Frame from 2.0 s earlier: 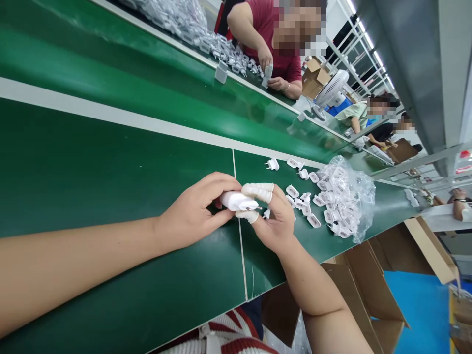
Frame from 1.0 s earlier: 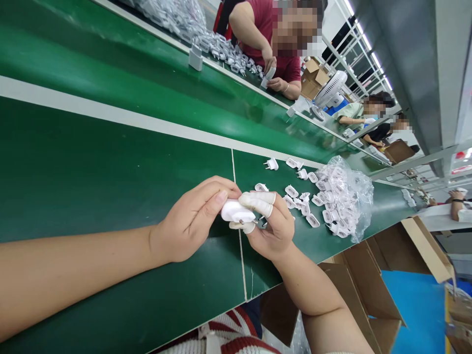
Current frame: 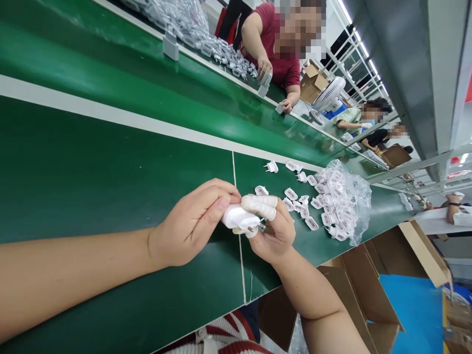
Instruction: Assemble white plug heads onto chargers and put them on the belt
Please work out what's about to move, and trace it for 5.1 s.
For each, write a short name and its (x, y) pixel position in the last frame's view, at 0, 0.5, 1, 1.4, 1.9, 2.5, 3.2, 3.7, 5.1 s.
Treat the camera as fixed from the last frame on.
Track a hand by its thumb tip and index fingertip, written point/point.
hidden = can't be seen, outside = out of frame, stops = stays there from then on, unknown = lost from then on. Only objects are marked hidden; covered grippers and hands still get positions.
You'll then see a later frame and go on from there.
white charger with plug head: hidden (239, 221) (239, 217) (247, 219) hidden hidden hidden hidden (274, 222)
left hand: (225, 199)/(241, 204) (229, 213)/(240, 212) (224, 201)/(240, 214) (226, 215)/(247, 210) (242, 220)/(247, 185) (243, 219)/(248, 190) (244, 225)/(244, 193) (247, 209)/(250, 197) (252, 255)/(250, 198)
right hand: (240, 223)/(244, 201) (240, 221)/(242, 204) (241, 233)/(243, 203) (247, 229)/(247, 201) (252, 212)/(258, 191) (255, 211)/(251, 197) (254, 209)/(249, 195) (229, 229)/(251, 185) (227, 230)/(248, 212)

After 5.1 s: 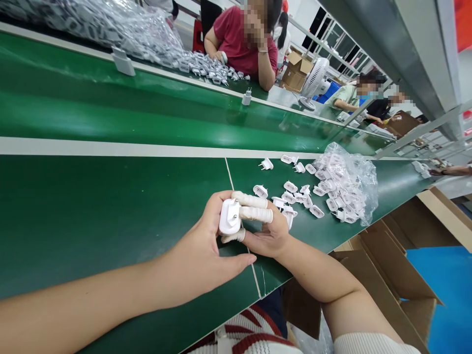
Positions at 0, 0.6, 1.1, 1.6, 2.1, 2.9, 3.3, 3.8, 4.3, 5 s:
white charger with plug head: (230, 216) (240, 231) (183, 143) (107, 105) outside stops
white two-pin plug head: (260, 191) (260, 191) (260, 191) (258, 185) (239, 200) (221, 201) (222, 210) (227, 221) stops
left hand: (253, 250)/(243, 199) (246, 250)/(239, 195) (190, 154)/(180, 142) (139, 111)/(136, 109) (184, 164)/(167, 155) (224, 200)/(223, 201) (227, 212)/(226, 210) (233, 232)/(230, 218) (227, 218)/(227, 224) (224, 219)/(223, 227)
right hand: (227, 231)/(238, 211) (231, 233)/(258, 218) (257, 195)/(262, 173) (266, 195)/(257, 183) (243, 209)/(238, 197) (237, 216)/(234, 187) (241, 210)/(231, 199) (237, 214)/(229, 217) (242, 208)/(236, 204) (239, 211)/(236, 213)

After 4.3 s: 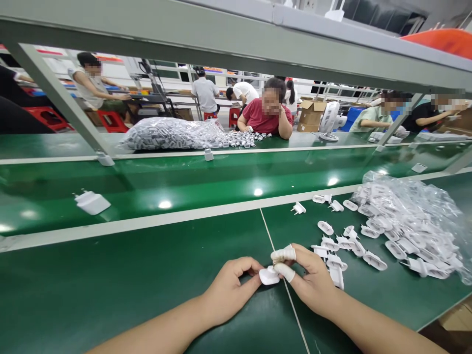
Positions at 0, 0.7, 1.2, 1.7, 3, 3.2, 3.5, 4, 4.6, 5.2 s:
left hand: (266, 274)/(267, 280) (263, 276)/(263, 285) (267, 281)/(267, 276) (267, 280)/(265, 281) (265, 279)/(266, 282) (265, 284)/(266, 282) (268, 281)/(265, 283) (268, 284)/(267, 285) (268, 281)/(266, 288) (272, 293)/(266, 289)
right hand: (279, 263)/(272, 260) (276, 267)/(274, 270) (277, 268)/(275, 268) (275, 270)/(273, 271) (277, 271)/(274, 271) (275, 273)/(272, 274) (276, 272)/(272, 274) (276, 272)/(272, 274) (278, 272)/(274, 271) (273, 278)/(271, 275)

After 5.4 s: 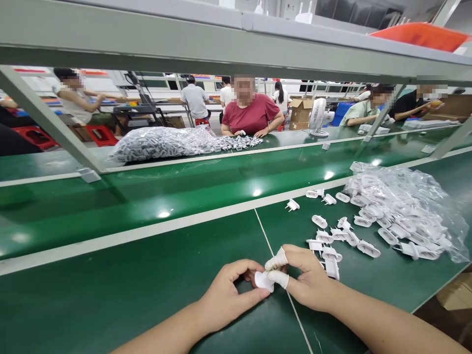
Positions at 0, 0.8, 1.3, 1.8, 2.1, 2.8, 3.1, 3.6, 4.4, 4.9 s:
white two-pin plug head: (264, 280) (265, 272) (260, 274) (261, 279) (259, 277) (264, 276) (264, 273) (264, 275) (290, 240) (288, 243)
white charger body: (339, 175) (339, 175) (339, 175) (339, 175) (339, 175) (339, 175) (339, 175) (339, 175) (339, 175) (300, 184)
left hand: (268, 291)/(266, 277) (266, 280)/(262, 272) (261, 274)/(261, 281) (255, 278)/(255, 281) (252, 278)/(253, 279) (257, 279)/(258, 278) (258, 277)/(259, 278) (255, 275)/(258, 282) (253, 217)/(249, 219) (290, 190)/(279, 182)
right hand: (268, 277)/(265, 272) (263, 277)/(263, 263) (265, 284)/(260, 274) (267, 292)/(262, 275) (267, 290)/(262, 274) (267, 291)/(261, 267) (265, 287)/(262, 266) (262, 286)/(260, 269) (296, 244)/(284, 233) (293, 254)/(280, 235)

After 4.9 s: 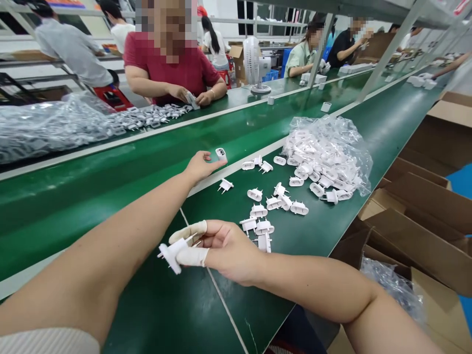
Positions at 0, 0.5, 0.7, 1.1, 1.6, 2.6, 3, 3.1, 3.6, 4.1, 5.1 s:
white two-pin plug head: (172, 256) (128, 239) hidden hidden outside outside outside outside (68, 345) (74, 204) outside
white charger body: (221, 154) (161, 193) (78, 278) (124, 316) (129, 310) (118, 317) (107, 326) (105, 327) outside (75, 213) outside
white two-pin plug head: (226, 185) (226, 185) (226, 185) (226, 185) (226, 185) (226, 185) (226, 185) (226, 185) (226, 185) (226, 185) (211, 219)
left hand: (224, 163)/(212, 156) (183, 191)/(186, 178) (161, 246)/(168, 221) (182, 289)/(184, 252) (179, 287)/(186, 274) (177, 285)/(185, 277) (175, 285)/(184, 278) (176, 285)/(185, 277) (182, 287)/(189, 273) (115, 197)/(112, 198) (171, 250)/(170, 231)
right hand: (165, 277)/(168, 243) (190, 220)/(192, 211) (177, 234)/(182, 228) (161, 275)/(157, 260) (161, 287)/(125, 299) (157, 286)/(118, 301) (159, 284)/(120, 299) (163, 281)/(123, 298) (172, 280)/(155, 283) (212, 218)/(221, 185) (219, 225)/(202, 215)

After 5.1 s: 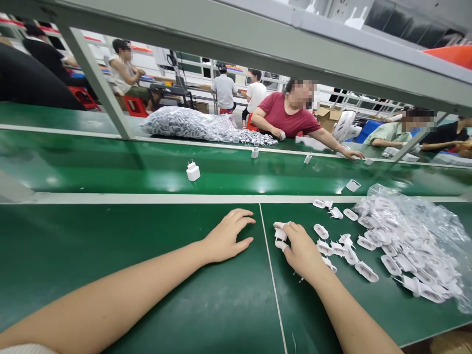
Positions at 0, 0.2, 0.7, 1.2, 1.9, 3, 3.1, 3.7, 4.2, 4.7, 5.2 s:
white two-pin plug head: (280, 234) (274, 246) (258, 271) stops
white two-pin plug head: hidden hidden hidden hidden hidden (274, 223) (276, 229) (275, 244) (282, 237) (281, 230) (261, 242)
white charger body: (353, 185) (353, 185) (353, 185) (353, 185) (353, 185) (353, 185) (353, 185) (353, 185) (304, 190) (271, 259) (229, 264)
left hand: (252, 239)/(255, 225) (253, 249)/(262, 226) (245, 267)/(262, 247) (245, 265)/(256, 246) (245, 266)/(259, 247) (251, 251)/(260, 238) (252, 234)/(254, 229) (297, 193)/(284, 178) (291, 188)/(285, 182) (239, 257)/(240, 232) (242, 276)/(239, 243)
right hand: (286, 242)/(275, 227) (278, 251)/(267, 233) (327, 240)/(325, 225) (370, 253)/(398, 248) (354, 258)/(359, 243) (277, 230)/(269, 216) (279, 235)/(269, 220) (282, 250)/(273, 240) (290, 246)/(280, 229) (280, 236)/(281, 226) (259, 246)/(258, 228)

